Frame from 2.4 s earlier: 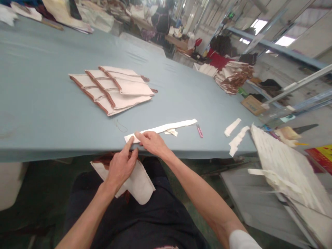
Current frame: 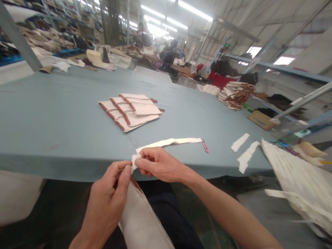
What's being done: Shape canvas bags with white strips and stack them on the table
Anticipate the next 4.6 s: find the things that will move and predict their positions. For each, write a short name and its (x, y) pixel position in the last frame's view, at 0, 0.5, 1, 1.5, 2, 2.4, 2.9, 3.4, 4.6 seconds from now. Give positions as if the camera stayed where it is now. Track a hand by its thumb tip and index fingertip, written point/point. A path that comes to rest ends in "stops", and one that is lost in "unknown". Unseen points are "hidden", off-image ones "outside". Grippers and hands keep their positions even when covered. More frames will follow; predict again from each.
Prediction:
cream canvas bag with brown trim: (141, 221) (144, 225) (110, 204) (91, 192) (90, 188) (98, 198) (115, 210) (141, 228) (123, 225)
white strip: (135, 162) (138, 169) (136, 152) (158, 121) (175, 123) (166, 118) (142, 127) (156, 181) (170, 173)
long white strip: hidden hidden hidden (114, 132) (112, 133) (104, 135) stops
left hand: (131, 167)/(132, 168) (135, 171)/(137, 179) unknown
right hand: (133, 164)/(142, 171) (137, 171)/(141, 179) (141, 148)/(147, 156) (178, 108)/(177, 111) (180, 113)/(181, 115) (169, 104)/(170, 114) (146, 104)/(146, 122) (187, 177)/(181, 190) (175, 155)/(175, 168)

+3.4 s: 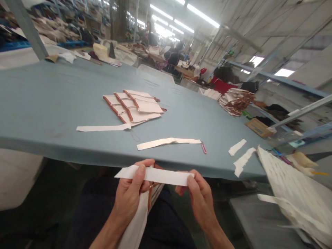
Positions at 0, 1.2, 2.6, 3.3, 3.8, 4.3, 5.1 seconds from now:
cream canvas bag with brown trim: (139, 218) (122, 213) (136, 206) (134, 205) (131, 205) (128, 205) (127, 206)
white strip: (156, 175) (171, 167) (144, 187) (135, 182) (131, 181) stops
left hand: (145, 166)/(153, 162) (120, 162)/(113, 184) (133, 190)/(127, 193) (135, 192)/(128, 186) (131, 190)/(124, 187) (131, 182)/(124, 188) (130, 186)/(125, 191)
right hand: (186, 173)/(179, 185) (177, 150)/(175, 163) (147, 185)/(149, 195) (143, 177)/(144, 188) (139, 176)/(140, 187) (137, 177)/(138, 189) (135, 180)/(137, 191)

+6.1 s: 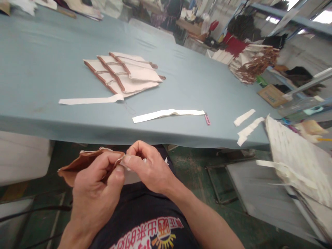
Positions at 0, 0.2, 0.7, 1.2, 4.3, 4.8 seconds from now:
cream canvas bag with brown trim: (117, 169) (131, 183) (138, 198) (138, 198) (150, 201) (129, 201)
white strip: (124, 163) (139, 183) (148, 195) (141, 209) (136, 207) hidden
left hand: (119, 163)/(127, 168) (116, 167)/(124, 177) (129, 165)/(133, 177) (125, 167)/(132, 170) (140, 155)/(121, 176) unknown
right hand: (116, 159)/(130, 163) (111, 163)/(132, 167) (140, 147)/(147, 154) (134, 169)/(146, 162) (141, 164)/(147, 173) (142, 152)/(146, 161)

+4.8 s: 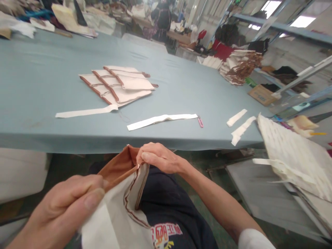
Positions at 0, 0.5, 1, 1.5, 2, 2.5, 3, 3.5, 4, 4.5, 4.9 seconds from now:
cream canvas bag with brown trim: (122, 207) (109, 211) (133, 206) (128, 206) (124, 204) (118, 212) (116, 215) (112, 217) (113, 216) (120, 194) (121, 213)
right hand: (134, 159)/(139, 168) (135, 168)/(148, 170) (139, 168)/(151, 163) (135, 170)/(145, 163) (135, 167)/(140, 166) (130, 171)/(127, 173) (125, 166)/(124, 171) (131, 158)/(131, 167) (125, 171)/(123, 175) (126, 168)/(132, 167) (130, 174)/(132, 174)

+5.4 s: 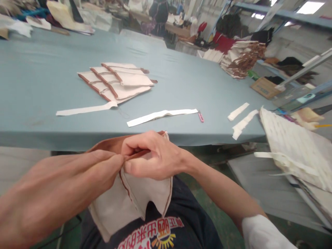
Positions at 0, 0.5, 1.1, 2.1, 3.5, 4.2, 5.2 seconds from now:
cream canvas bag with brown trim: (130, 192) (130, 199) (119, 209) (125, 212) (124, 194) (131, 191) (152, 194)
left hand: (99, 174)/(115, 174) (110, 171)/(121, 166) (110, 170)/(106, 183) (126, 172)/(114, 187) (106, 158)/(102, 169) (109, 161)/(112, 157) (132, 167)/(135, 178)
right hand: (127, 167)/(133, 166) (130, 168)/(133, 171) (133, 172)/(129, 177) (139, 177)/(146, 181) (140, 179)/(153, 174) (131, 178)/(149, 170) (147, 165)/(152, 169)

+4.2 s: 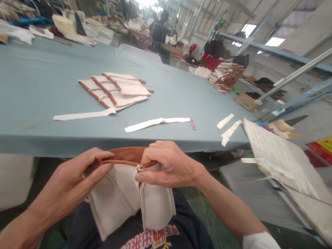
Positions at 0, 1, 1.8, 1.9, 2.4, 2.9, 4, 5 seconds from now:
cream canvas bag with brown trim: (130, 192) (150, 193) (150, 198) (149, 198) (154, 198) (151, 196) (146, 202) (143, 201)
left hand: (109, 164)/(111, 161) (132, 168)/(135, 179) (135, 171)/(131, 184) (134, 171)/(135, 183) (132, 171)/(133, 183) (137, 168)/(138, 182) unknown
right hand: (131, 178)/(148, 172) (146, 167)/(151, 170) (136, 175)/(143, 175) (138, 174)/(143, 176) (138, 171)/(139, 172) (142, 163)/(145, 171) (134, 162)/(136, 168) (136, 172)/(137, 171)

